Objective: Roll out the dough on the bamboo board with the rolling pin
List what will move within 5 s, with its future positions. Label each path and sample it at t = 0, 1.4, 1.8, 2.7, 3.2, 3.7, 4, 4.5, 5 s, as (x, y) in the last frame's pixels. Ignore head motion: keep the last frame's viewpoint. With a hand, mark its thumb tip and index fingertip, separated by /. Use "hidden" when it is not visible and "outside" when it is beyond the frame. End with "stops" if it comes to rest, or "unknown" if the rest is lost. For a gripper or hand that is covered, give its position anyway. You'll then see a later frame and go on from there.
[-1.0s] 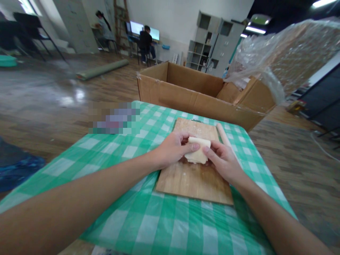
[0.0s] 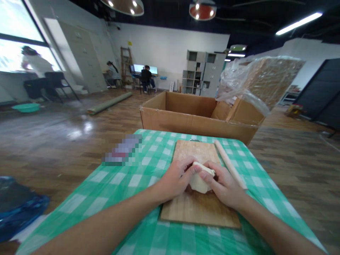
folded pale dough: (201, 178) (198, 173) (196, 178) (205, 176) (207, 183) (205, 183) (205, 182) (202, 188) (201, 182)
left hand: (201, 166)/(201, 173) (199, 162)/(199, 168) (200, 165)/(197, 175) (208, 173)/(208, 178) (207, 173)/(204, 186) (205, 172)/(207, 177) (207, 171)/(209, 172) (207, 174)/(206, 176) (206, 170)/(206, 176)
right hand: (201, 172)/(201, 179) (202, 170)/(200, 174) (199, 176)/(203, 188) (209, 164)/(207, 176) (208, 166)/(207, 178) (208, 167)/(210, 180) (209, 167)/(211, 180) (205, 169)/(210, 184) (209, 166)/(212, 184)

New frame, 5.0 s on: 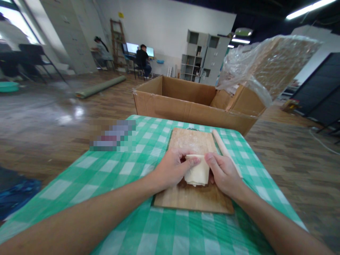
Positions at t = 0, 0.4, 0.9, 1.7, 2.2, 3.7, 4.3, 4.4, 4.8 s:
folded pale dough: (197, 171) (201, 168) (202, 175) (204, 177) (203, 178) (204, 176) (205, 182) stops
left hand: (203, 159)/(203, 165) (209, 168)/(204, 172) (205, 163)/(203, 171) (208, 167)/(200, 177) (207, 169)/(201, 177) (207, 165)/(199, 175) (209, 173)/(206, 178) (211, 171)/(207, 177) (211, 170)/(207, 178)
right hand: (206, 155)/(208, 173) (202, 158)/(202, 169) (201, 159)/(202, 174) (204, 158)/(209, 172) (200, 161)/(207, 172) (201, 160)/(208, 174) (201, 160)/(207, 173) (206, 155)/(212, 171) (204, 154)/(210, 170)

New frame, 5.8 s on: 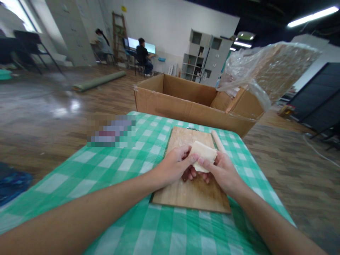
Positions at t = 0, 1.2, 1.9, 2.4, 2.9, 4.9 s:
folded pale dough: (203, 156) (198, 162) stops
wooden rolling pin: (223, 150) (224, 153) (191, 157) (194, 156) (193, 156) (193, 147)
left hand: (201, 155)/(200, 160) (194, 161)/(197, 156) (185, 143)/(187, 131) (189, 151)/(187, 144) (188, 150)/(186, 143) (188, 139)/(187, 138)
right hand: (197, 158)/(195, 165) (219, 145)/(223, 148) (206, 166)/(203, 160) (202, 152)/(197, 148) (201, 154)/(199, 146) (199, 135)/(193, 134)

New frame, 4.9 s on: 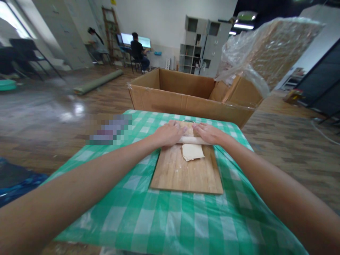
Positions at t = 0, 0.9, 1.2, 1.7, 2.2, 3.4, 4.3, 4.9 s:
wooden rolling pin: (189, 140) (190, 157) (191, 162) (192, 145) (188, 141) (187, 141) (193, 155) (190, 144)
left hand: (184, 133)/(184, 132) (190, 156)/(185, 145) (191, 176)/(186, 153) (184, 149)/(183, 145) (186, 151)/(182, 136) (184, 151)/(181, 137) (188, 167)/(187, 153) (185, 140)/(184, 138)
right hand: (195, 128)/(190, 128) (199, 152)/(200, 143) (199, 170)/(201, 148) (206, 144)/(207, 148) (201, 140)/(198, 139) (198, 137)/(195, 133) (202, 172)/(201, 148) (196, 140)/(192, 136)

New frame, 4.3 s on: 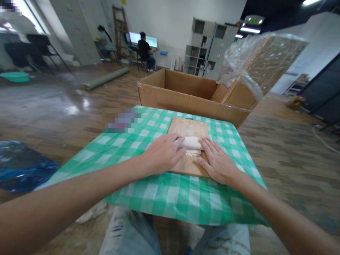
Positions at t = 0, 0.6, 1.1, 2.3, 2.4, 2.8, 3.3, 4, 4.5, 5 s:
wooden rolling pin: (191, 145) (189, 138) (188, 135) (188, 135) (188, 135) (188, 142) (191, 137) (188, 145) (184, 140) (186, 136)
left hand: (186, 152)/(186, 144) (185, 133)/(184, 133) (184, 132)/(183, 130) (184, 129)/(181, 129) (184, 129)/(180, 130) (185, 143)/(183, 129) (189, 129)/(185, 127) (184, 155)/(180, 137) (184, 144)/(177, 132) (183, 137)/(178, 131)
right hand: (198, 159)/(198, 140) (195, 133)/(192, 131) (195, 130)/(194, 131) (193, 132)/(191, 132) (194, 134)/(193, 132) (191, 161)/(200, 141) (199, 135)/(196, 133) (194, 158)/(197, 138) (191, 141)/(190, 130) (190, 137)/(191, 129)

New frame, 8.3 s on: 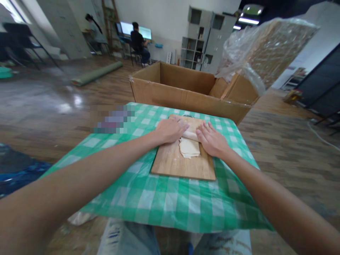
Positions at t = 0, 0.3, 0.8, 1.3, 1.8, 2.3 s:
wooden rolling pin: (190, 135) (187, 144) (181, 147) (180, 145) (186, 156) (183, 138)
left hand: (188, 127)/(184, 126) (182, 149)/(178, 133) (180, 154)/(172, 139) (178, 147)/(170, 135) (188, 178)/(178, 149) (179, 137)/(177, 134)
right hand: (198, 135)/(198, 128) (192, 157)/(197, 137) (191, 150)/(188, 134) (187, 146)/(186, 132) (197, 178)/(196, 150) (186, 129)/(183, 129)

